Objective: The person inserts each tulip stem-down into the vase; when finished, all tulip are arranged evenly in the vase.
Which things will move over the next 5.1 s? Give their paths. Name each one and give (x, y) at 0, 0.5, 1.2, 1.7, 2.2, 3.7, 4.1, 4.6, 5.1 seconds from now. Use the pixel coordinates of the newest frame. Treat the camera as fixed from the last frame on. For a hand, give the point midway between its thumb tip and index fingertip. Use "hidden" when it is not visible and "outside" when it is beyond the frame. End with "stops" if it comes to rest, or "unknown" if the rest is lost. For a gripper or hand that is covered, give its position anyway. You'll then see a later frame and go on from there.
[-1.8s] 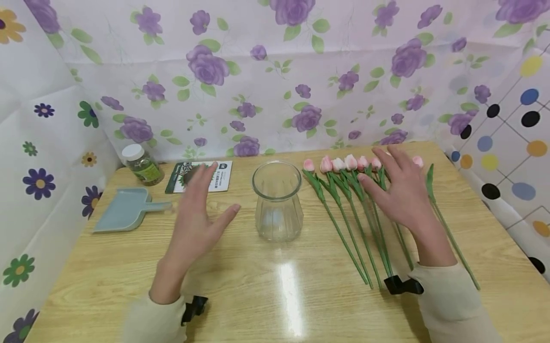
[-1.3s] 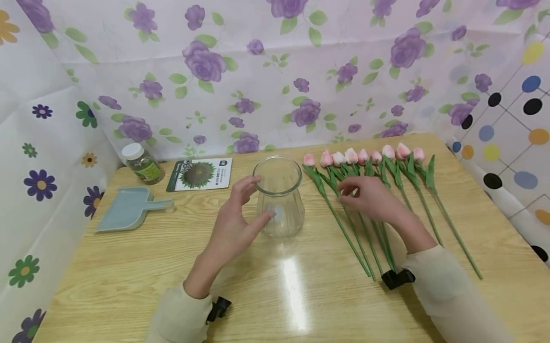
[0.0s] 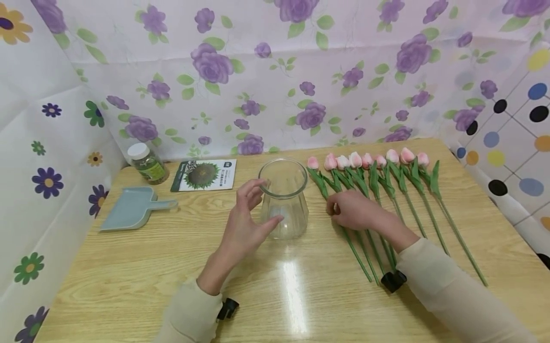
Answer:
pink tulip: (334, 211) (333, 211) (325, 201) (328, 191) (331, 177) (345, 135) (341, 129) (334, 125) (314, 125)
right hand: (325, 215) (323, 215) (317, 203) (318, 194) (322, 179) (333, 134) (324, 132) (315, 135) (295, 143)

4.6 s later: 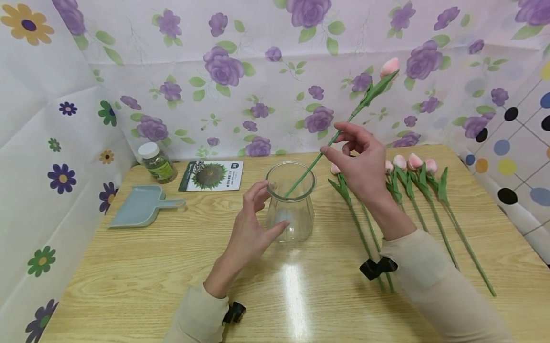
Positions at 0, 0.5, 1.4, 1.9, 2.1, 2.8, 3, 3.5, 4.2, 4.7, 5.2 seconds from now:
pink tulip: (343, 129) (324, 128) (290, 144) (285, 148) (282, 151) (276, 164) stops
right hand: (324, 138) (304, 146) (281, 165) (279, 170) (278, 173) (284, 172) (298, 159) (338, 160) (350, 194) (346, 211) (342, 216)

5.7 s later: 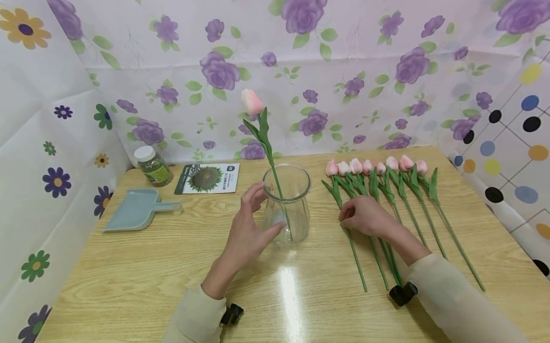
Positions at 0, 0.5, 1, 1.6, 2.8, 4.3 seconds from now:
pink tulip: (346, 222) (344, 222) (340, 224) (335, 211) (339, 191) (340, 171)
right hand: (336, 220) (334, 220) (330, 220) (328, 212) (331, 191) (331, 169)

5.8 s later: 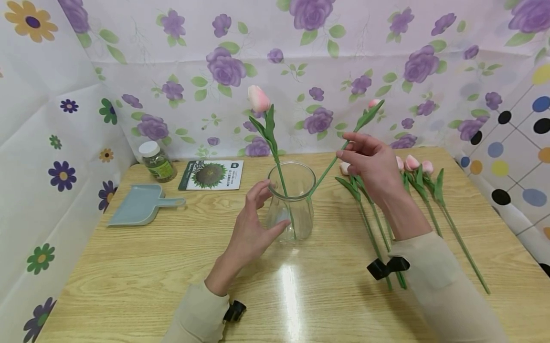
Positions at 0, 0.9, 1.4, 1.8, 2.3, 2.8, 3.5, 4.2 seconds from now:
pink tulip: (343, 149) (345, 134) (335, 127) (322, 123) (302, 137) (295, 144) (291, 147) (285, 160)
right hand: (334, 144) (331, 137) (319, 139) (306, 146) (294, 157) (289, 163) (287, 167) (284, 173)

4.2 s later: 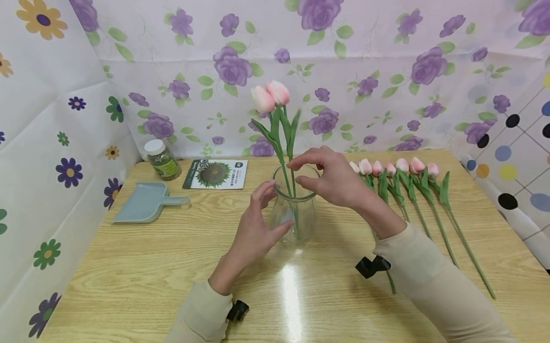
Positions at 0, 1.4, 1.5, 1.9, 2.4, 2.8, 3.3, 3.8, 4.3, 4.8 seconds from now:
pale pink tulip: (372, 226) (372, 226) (372, 226) (372, 226) (372, 226) (372, 226) (369, 223) (363, 223) (356, 222) (352, 212)
right hand: (290, 174) (356, 168) (359, 174) (360, 197) (360, 205) (356, 210) (355, 214) (350, 213) (341, 210) (340, 202)

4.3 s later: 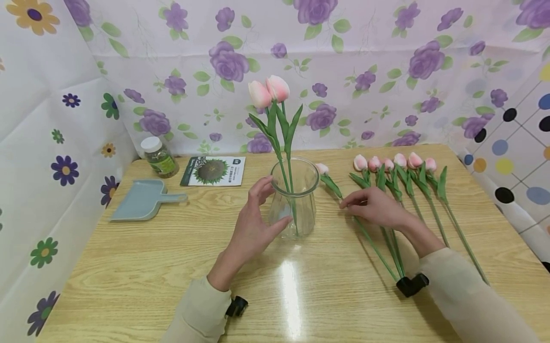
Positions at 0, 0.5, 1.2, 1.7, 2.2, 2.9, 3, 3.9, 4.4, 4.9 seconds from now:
pale pink tulip: (353, 217) (350, 208) (353, 191) (357, 173) (358, 154) (361, 132) (360, 130) (332, 126) (320, 137) (312, 143)
right hand: (339, 206) (338, 198) (344, 183) (349, 167) (352, 145) (350, 130) (348, 129) (316, 142) (306, 151) (301, 157)

